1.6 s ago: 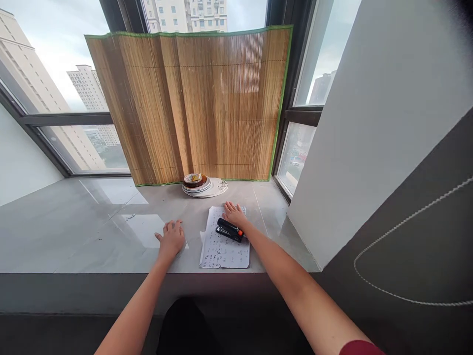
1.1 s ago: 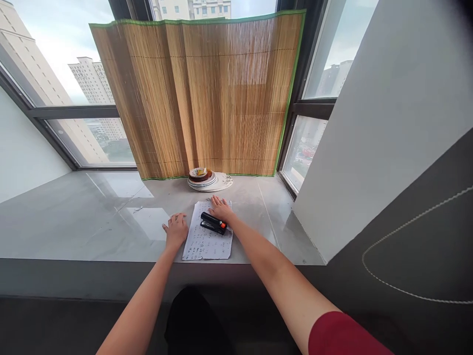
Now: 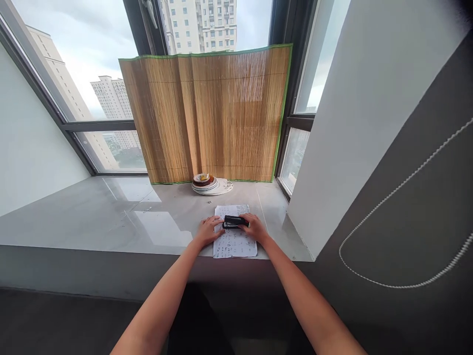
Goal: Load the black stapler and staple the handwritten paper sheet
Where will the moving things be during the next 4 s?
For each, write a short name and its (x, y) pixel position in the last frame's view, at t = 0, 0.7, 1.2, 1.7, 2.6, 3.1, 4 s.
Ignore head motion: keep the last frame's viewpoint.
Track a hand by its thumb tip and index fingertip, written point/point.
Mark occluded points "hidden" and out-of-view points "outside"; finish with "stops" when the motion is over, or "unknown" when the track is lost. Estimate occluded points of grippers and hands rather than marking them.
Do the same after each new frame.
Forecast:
left hand: (223, 230)/(224, 223) (224, 229)/(224, 223) (225, 229)/(224, 222) (225, 229)/(225, 223) (224, 230)/(225, 223) (224, 229)/(224, 219) (228, 222)/(228, 216)
right hand: (239, 227)/(236, 219) (282, 308)/(272, 291) unknown

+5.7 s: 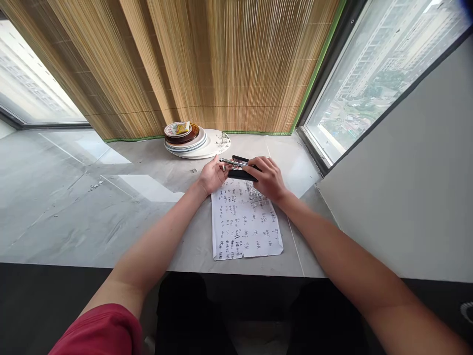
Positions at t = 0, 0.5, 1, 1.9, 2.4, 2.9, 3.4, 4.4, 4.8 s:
black stapler: (241, 168) (242, 183) (241, 189) stops
short strip of staples: hidden (219, 157) (227, 162) (237, 170) (237, 171) (239, 171) (239, 170) (242, 171) (243, 172)
left hand: (219, 156)/(231, 157) (219, 153)/(221, 147) (229, 159)/(235, 154) (239, 166)/(241, 159) (240, 168)/(243, 157) (239, 170)/(241, 158) (238, 169)/(238, 162) (242, 175)/(239, 165) (243, 178)/(235, 166)
right hand: (252, 172)/(241, 170) (242, 188)/(247, 183) (241, 194)/(242, 187) (239, 173)/(234, 168) (239, 173)/(235, 169) (241, 173)/(235, 169) (242, 172)/(235, 169) (240, 175)/(243, 168) (239, 175)/(246, 168)

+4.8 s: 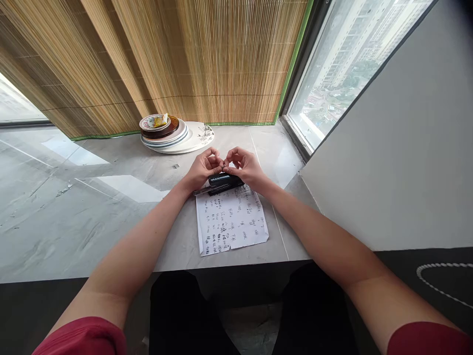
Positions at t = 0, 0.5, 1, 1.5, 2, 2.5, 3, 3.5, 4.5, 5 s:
black stapler: (225, 183) (225, 183) (225, 183) (225, 183) (225, 183) (225, 183) (226, 169) (232, 164) (233, 165) (235, 161)
short strip of staples: (225, 165) (224, 163) (226, 163) (235, 154) (258, 154) (251, 151) (253, 154) hidden hidden hidden
short strip of staples: hidden hidden (223, 164) (210, 160) (209, 158) (207, 156) (199, 157) (204, 155) (207, 162) (206, 158)
left hand: (226, 171)/(217, 159) (225, 168)/(217, 159) (226, 168)/(223, 160) (216, 155)/(214, 154) (180, 167)/(183, 163) (209, 154)/(210, 150) (208, 151)/(206, 147) (207, 150)/(205, 145) (214, 159)/(212, 149) (211, 153)/(212, 152)
right hand: (221, 168)/(229, 160) (223, 165)/(226, 162) (224, 165)/(229, 160) (235, 157)/(234, 153) (259, 155)/(257, 155) (250, 150)/(249, 150) (224, 174)/(223, 164) (229, 168)/(229, 161) stops

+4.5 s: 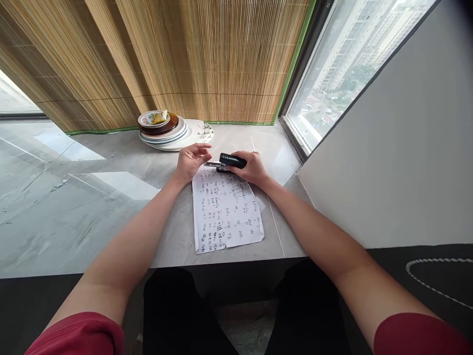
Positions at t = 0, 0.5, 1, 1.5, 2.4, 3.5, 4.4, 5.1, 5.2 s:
black stapler: (232, 164) (234, 160) (233, 160) (232, 161) (234, 161) (238, 158) (241, 158) (239, 159) (237, 159)
left hand: (214, 157)/(212, 147) (211, 151)/(212, 150) (213, 153)/(212, 148) (218, 159)/(217, 153) (221, 166)/(221, 158) (217, 162)/(212, 148) (213, 160)/(209, 147) (218, 163)/(210, 149) (219, 164)/(212, 150)
right hand: (227, 167)/(228, 161) (228, 164)/(230, 159) (228, 165)/(230, 159) (228, 165)/(229, 159) (228, 166)/(229, 158) (232, 163)/(233, 154) (235, 162)/(236, 154) (233, 164)/(233, 156) (232, 165)/(232, 156)

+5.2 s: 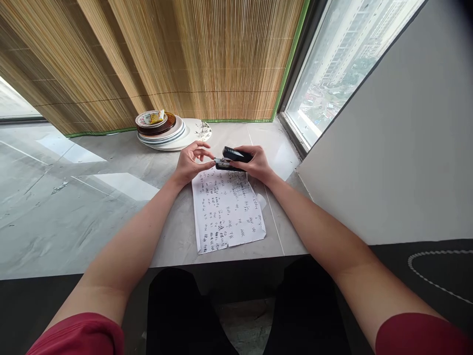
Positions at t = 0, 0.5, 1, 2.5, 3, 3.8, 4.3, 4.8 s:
black stapler: (235, 158) (234, 159) (233, 159) (256, 151) (253, 173) (252, 175) (256, 176) (244, 179)
handwritten paper sheet: (228, 207) (228, 207) (228, 207) (222, 200) (216, 196) (213, 193) stops
left hand: (217, 163)/(210, 149) (221, 167)/(212, 151) (221, 167)/(212, 154) (222, 173)/(231, 170) (228, 180)/(236, 172) (237, 190)/(241, 180) (242, 195)/(242, 184) (245, 195)/(243, 167)
right hand: (229, 163)/(230, 155) (227, 164)/(227, 156) (226, 164)/(225, 156) (250, 158)/(253, 151) (252, 180)/(249, 172) (250, 183)/(251, 178) (251, 184)/(251, 180) (232, 178)/(238, 181)

